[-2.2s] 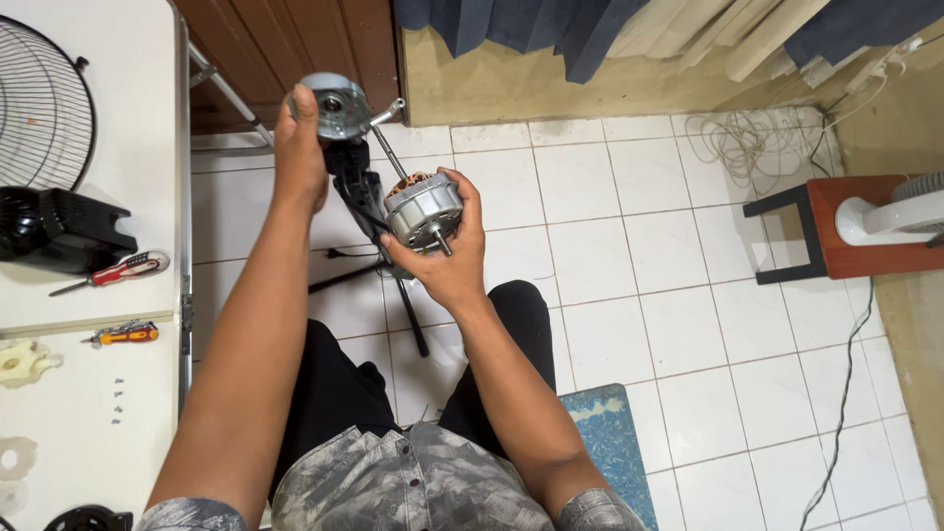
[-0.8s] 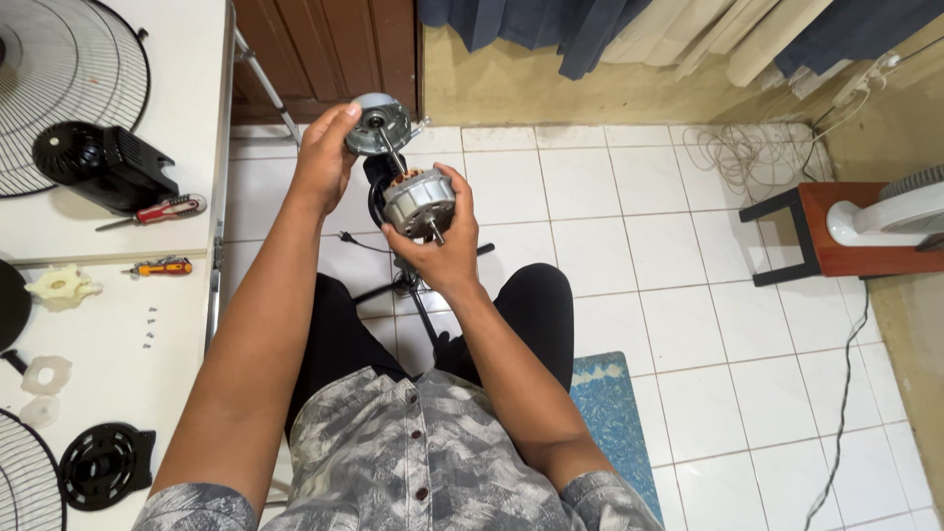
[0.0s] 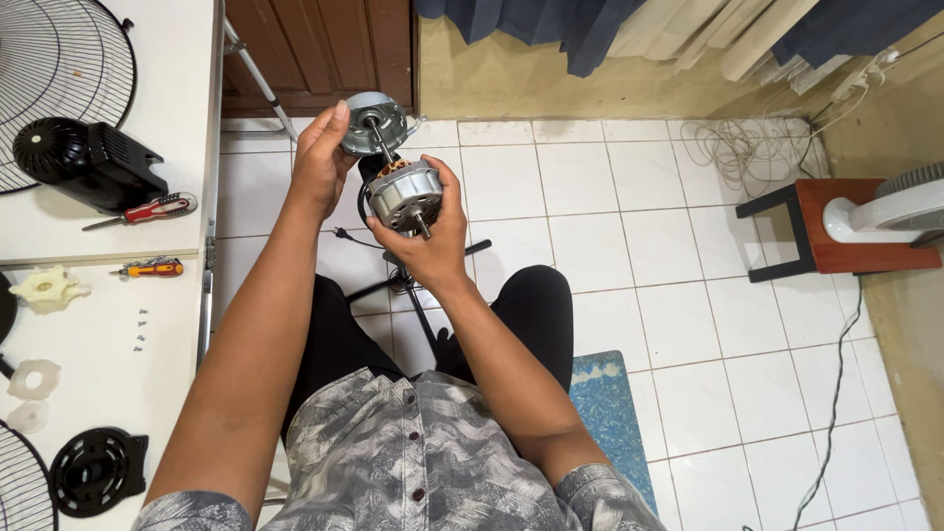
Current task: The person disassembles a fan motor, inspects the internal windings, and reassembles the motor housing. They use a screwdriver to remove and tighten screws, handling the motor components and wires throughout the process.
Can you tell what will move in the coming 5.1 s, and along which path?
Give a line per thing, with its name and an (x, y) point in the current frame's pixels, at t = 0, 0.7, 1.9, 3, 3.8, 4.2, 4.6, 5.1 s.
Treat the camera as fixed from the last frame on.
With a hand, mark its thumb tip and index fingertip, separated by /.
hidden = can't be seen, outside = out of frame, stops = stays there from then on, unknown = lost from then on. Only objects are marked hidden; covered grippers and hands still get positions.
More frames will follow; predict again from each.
silver fan motor with shaft: (404, 195) (404, 190) (401, 183) (397, 166) (395, 164) (394, 161) (384, 153) (381, 149)
left hand: (338, 107)/(367, 112) (337, 110)/(365, 113) (344, 116)/(365, 109) (328, 123)/(361, 112) (332, 129)/(365, 123) stops
right hand: (368, 222)/(423, 157) (366, 216)/(421, 152) (366, 210)/(418, 146) (364, 195)/(411, 132) (363, 193)/(418, 137) (363, 190)/(418, 132) (355, 179)/(410, 129) (348, 173)/(409, 123)

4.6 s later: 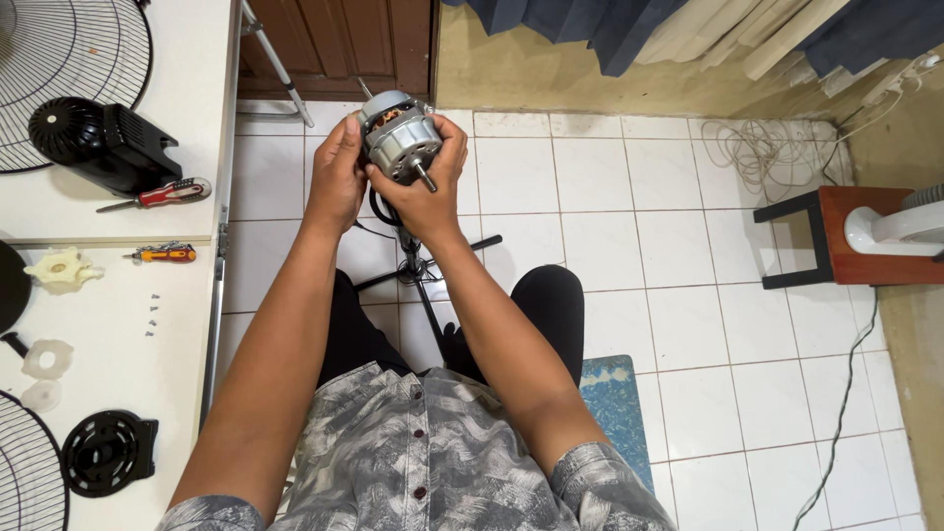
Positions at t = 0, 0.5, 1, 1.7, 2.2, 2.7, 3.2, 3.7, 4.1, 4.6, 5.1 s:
silver fan motor with shaft: (403, 145) (400, 141) (402, 139) (398, 139) (399, 137) (386, 138) (389, 135) (387, 133) (388, 129) stops
left hand: (348, 119)/(382, 115) (351, 122)/(379, 112) (354, 124)/(378, 113) (349, 126)/(368, 118) (366, 133)/(369, 127) (346, 122)/(365, 107) (370, 150)/(368, 102) (383, 159)/(364, 102) (386, 164)/(369, 102) (386, 169)/(374, 108) (383, 161)/(368, 104)
right hand: (372, 170)/(430, 121) (365, 163)/(429, 115) (365, 157)/(431, 115) (362, 157)/(426, 107) (361, 159)/(428, 106) (405, 164)/(423, 116) (403, 161)/(404, 95) (400, 158)/(403, 99) (401, 152)/(406, 95) (401, 177)/(412, 99) (389, 207)/(435, 188)

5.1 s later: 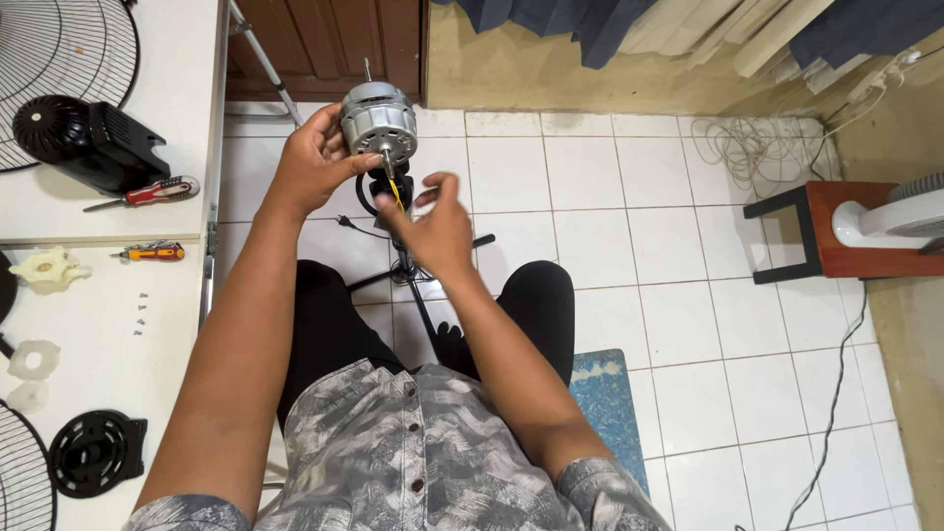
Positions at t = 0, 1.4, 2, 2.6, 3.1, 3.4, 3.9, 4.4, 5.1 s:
silver fan motor with shaft: (379, 127) (375, 129) (380, 128) (395, 119) (372, 127) (357, 128) (360, 126) (355, 128) (361, 123)
gray capacitor with yellow wires: hidden (426, 217) (413, 212) (400, 215) (383, 219) (369, 222) stops
left hand: (375, 162)/(359, 106) (370, 158)/(355, 111) (366, 176)/(345, 102) (369, 174)/(342, 112) (367, 171)/(330, 101) (350, 136)/(334, 88) (349, 133)/(339, 86) (337, 135)/(339, 89) (353, 137)/(336, 90)
right hand: (382, 208)/(428, 188) (398, 217)/(403, 206) (384, 206)/(396, 203) (403, 173)/(432, 100) (397, 180)/(416, 129) (401, 192)/(399, 153) (410, 178)/(407, 130) (402, 159)/(397, 103) (403, 172)/(406, 156)

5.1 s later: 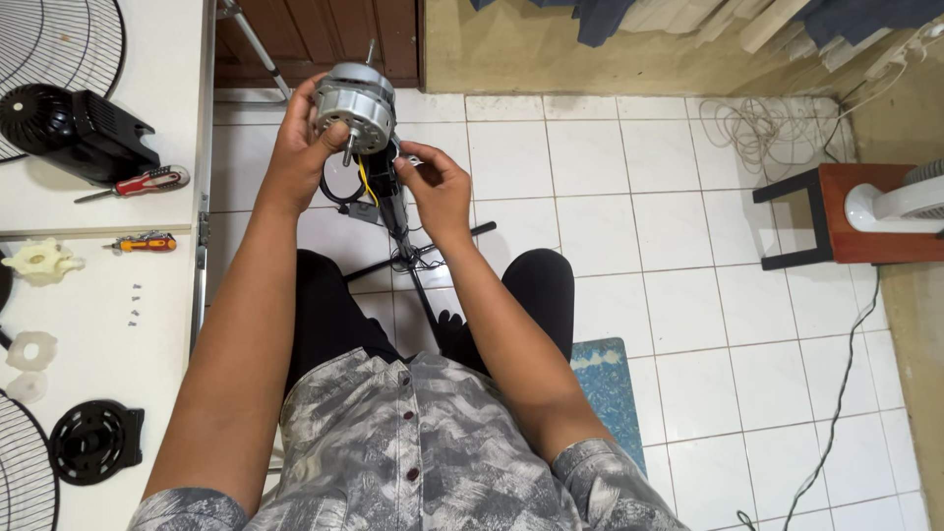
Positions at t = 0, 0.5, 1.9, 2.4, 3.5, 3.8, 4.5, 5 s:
left hand: (345, 127)/(328, 78) (360, 137)/(330, 78) (354, 139)/(321, 75) (361, 146)/(328, 85) (354, 141)/(320, 81) (360, 146)/(321, 83) (344, 139)/(327, 81) (341, 140)/(325, 83)
right hand: (398, 164)/(401, 147) (389, 182)/(400, 151) (384, 160)/(401, 93) (393, 150)/(405, 97) (387, 153)/(399, 99) (392, 148)/(400, 93) (407, 166)/(410, 151) (414, 162)/(416, 142)

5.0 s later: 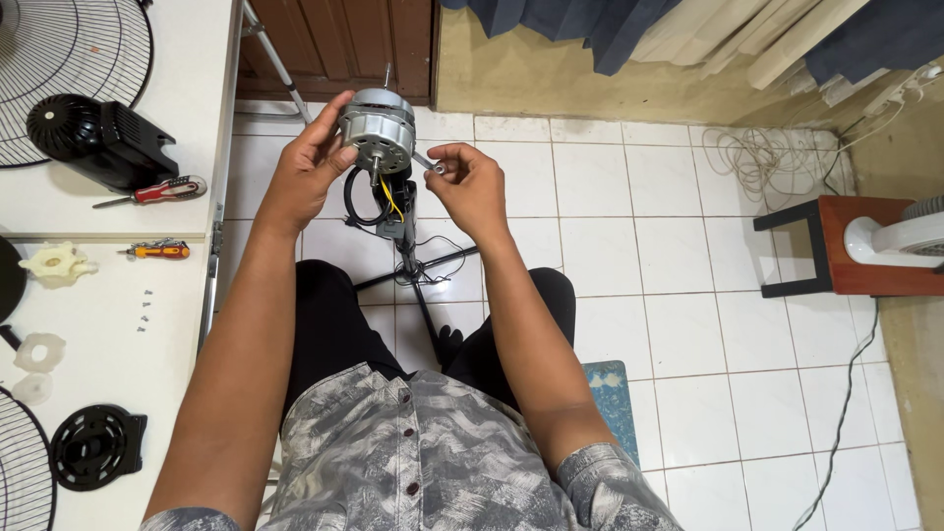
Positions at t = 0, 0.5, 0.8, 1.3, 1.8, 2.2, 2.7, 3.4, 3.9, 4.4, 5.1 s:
silver fan motor with shaft: (378, 134) (379, 133) (377, 131) (381, 133) (382, 132) (394, 130) (405, 122) (409, 108) (456, 61) stops
gray metal motor end cover: (382, 100) (380, 98) (379, 96) (383, 100) (378, 99) (372, 105) (376, 118) (381, 117) (435, 82) stops
gray capacitor with yellow wires: (391, 230) (399, 224) (433, 205) (444, 162) (433, 146) (451, 146) hidden hidden hidden hidden hidden
left hand: (360, 151)/(347, 96) (362, 153)/(348, 99) (360, 149)/(347, 97) (363, 152)/(351, 101) (370, 164)/(344, 100) (384, 169)/(351, 99) (386, 154)/(362, 99) (383, 159)/(369, 107) (328, 160)/(300, 124) (253, 227)/(219, 196) (201, 305)/(182, 290)
right hand: (428, 175)/(431, 155) (392, 227)/(445, 176) (424, 215)/(452, 173) (432, 174)/(437, 148) (429, 166)/(432, 126) (447, 169)/(450, 127) (445, 156)/(438, 130) (438, 147)/(429, 117) (428, 179)/(432, 154) (295, 220)/(289, 209) (223, 270)/(209, 260)

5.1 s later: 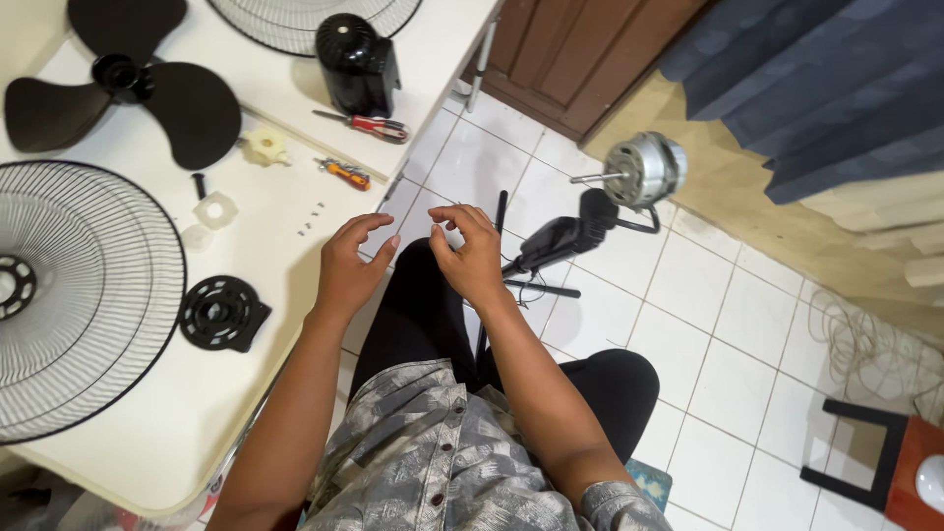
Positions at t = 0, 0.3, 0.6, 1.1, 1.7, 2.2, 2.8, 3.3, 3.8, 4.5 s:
cream plastic gearbox: (265, 146) (265, 146) (265, 146) (265, 146) (265, 146) (284, 4) (311, 72) (306, 99) (307, 102) (301, 84)
orange-handled screwdriver: (345, 173) (345, 173) (345, 173) (345, 173) (345, 173) (345, 173) (345, 173) (363, 92) (363, 74) (367, 51)
left hand: (395, 239)/(389, 218) (391, 233)/(383, 216) (377, 232)/(369, 215) (339, 192)/(329, 177) (349, 145)/(316, 104) (344, 147)/(314, 110) (360, 184)/(339, 157) (358, 198)/(334, 173) (356, 200)/(335, 173) (356, 193)/(336, 162)
right hand: (435, 227)/(431, 213) (435, 226)/(432, 211) (422, 223)/(418, 207) (396, 186)/(393, 171) (387, 156)/(384, 141) (426, 158)/(424, 146) (431, 179)/(430, 164) (409, 186)/(418, 172) (412, 172)/(419, 169) (419, 171)/(416, 150)

